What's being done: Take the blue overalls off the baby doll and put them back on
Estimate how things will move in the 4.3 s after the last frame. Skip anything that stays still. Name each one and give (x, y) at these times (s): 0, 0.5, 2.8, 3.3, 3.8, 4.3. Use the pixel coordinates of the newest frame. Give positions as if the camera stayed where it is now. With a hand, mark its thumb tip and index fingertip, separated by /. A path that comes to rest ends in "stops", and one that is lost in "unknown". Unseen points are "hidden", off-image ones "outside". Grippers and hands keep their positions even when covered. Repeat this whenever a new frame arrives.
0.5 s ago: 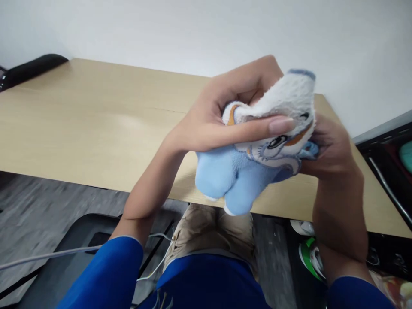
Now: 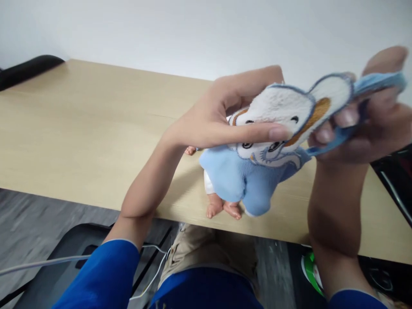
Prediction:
light blue doll overalls: (264, 154) (253, 152) (261, 132) (249, 141) (254, 150) (245, 192)
left hand: (287, 132)/(269, 121) (280, 125)/(245, 122) (252, 131)/(234, 135) (227, 152)/(228, 137) unknown

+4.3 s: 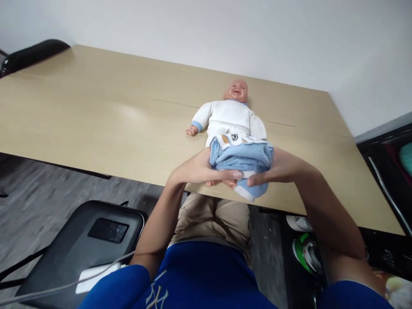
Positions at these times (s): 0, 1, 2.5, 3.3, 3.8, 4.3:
light blue doll overalls: (241, 163) (227, 156) (221, 167) (225, 156) (229, 155) (234, 158)
left hand: (242, 181)/(238, 170) (215, 155)/(215, 147) (209, 170)/(204, 162) (207, 151)/(207, 152) (209, 150)/(206, 144) (238, 153)/(228, 147)
right hand: (242, 187)/(228, 164) (227, 157)/(232, 148) (217, 169)/(221, 164) (222, 159)/(222, 151) (239, 152)/(244, 148) (243, 153)/(252, 149)

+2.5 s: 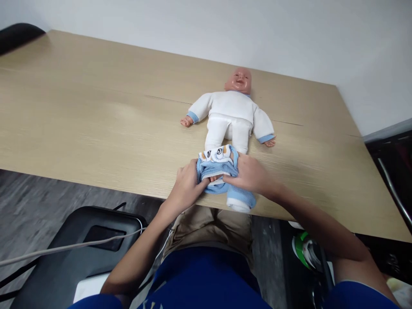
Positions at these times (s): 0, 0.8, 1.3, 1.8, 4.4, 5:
light blue doll overalls: (222, 173) (227, 162) (231, 160) (237, 164) (243, 154) (243, 155)
left hand: (210, 177)/(204, 168) (207, 157)/(207, 157) (209, 156)/(206, 148) (242, 159)/(230, 152) (236, 162)/(243, 159) (250, 154)/(248, 156)
right hand: (218, 176)/(222, 169) (224, 166)/(223, 156) (243, 158)/(248, 151) (248, 160)/(256, 153) (266, 170)/(245, 150) (254, 154)/(252, 143)

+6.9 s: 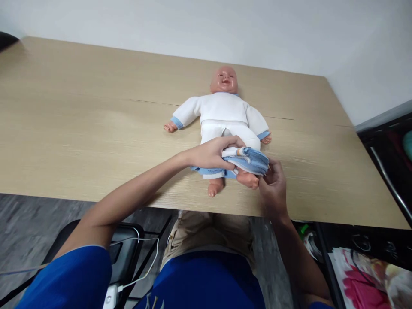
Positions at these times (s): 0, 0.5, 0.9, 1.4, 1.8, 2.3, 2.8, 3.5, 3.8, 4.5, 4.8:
light blue doll overalls: (237, 162) (236, 162) (229, 164) (227, 155) (224, 152) (224, 156) (226, 148) stops
baby doll with white body: (224, 122) (223, 121) (223, 121) (223, 121) (222, 121) (223, 123) (225, 128) (227, 131) stops
left hand: (234, 169)/(244, 154) (230, 174)/(234, 156) (209, 161)/(207, 153) (213, 156)/(210, 147) (205, 129)/(198, 135) (207, 130)/(200, 135) (209, 119)/(203, 123) (206, 118)/(206, 127) unknown
right hand: (248, 172)/(259, 161) (242, 176)/(247, 167) (253, 161)/(251, 158) (247, 141)/(246, 140) (245, 142)/(244, 144) (245, 140)/(245, 143) (246, 134)/(252, 139) (249, 120)/(240, 127) (244, 130)/(241, 132) (246, 126)/(254, 134) (249, 127)/(255, 135)

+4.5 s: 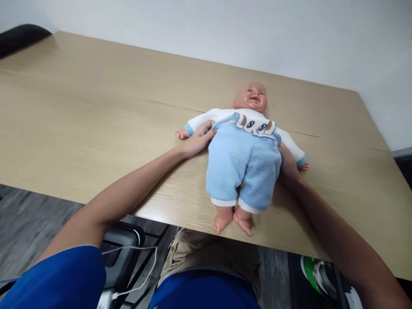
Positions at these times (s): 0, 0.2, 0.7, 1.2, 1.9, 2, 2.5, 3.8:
left hand: (223, 130)/(216, 133) (224, 129)/(217, 135) (224, 132)/(213, 136) (223, 124)/(222, 129) (221, 119)/(219, 125) (222, 120)/(219, 126) (219, 121)/(211, 127) (215, 124)/(214, 124)
right hand: (270, 141)/(276, 150) (272, 143)/(277, 151) (268, 142)/(273, 152) (271, 137)/(267, 143) (272, 135)/(269, 135) (272, 135)/(270, 135) (271, 137)/(272, 141) (214, 120)/(203, 113)

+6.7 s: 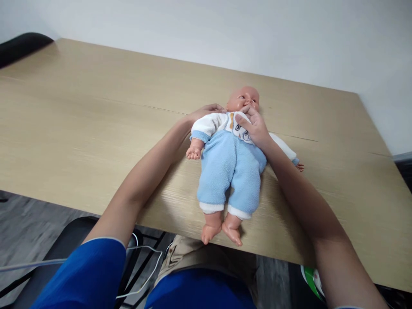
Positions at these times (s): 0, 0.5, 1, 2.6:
left hand: (231, 108)/(225, 113) (222, 128)/(215, 124) (217, 127)/(213, 120) (263, 139)/(264, 133)
right hand: (234, 113)/(234, 116) (234, 114)/(234, 116) (237, 120)/(246, 126) (281, 167)/(293, 159)

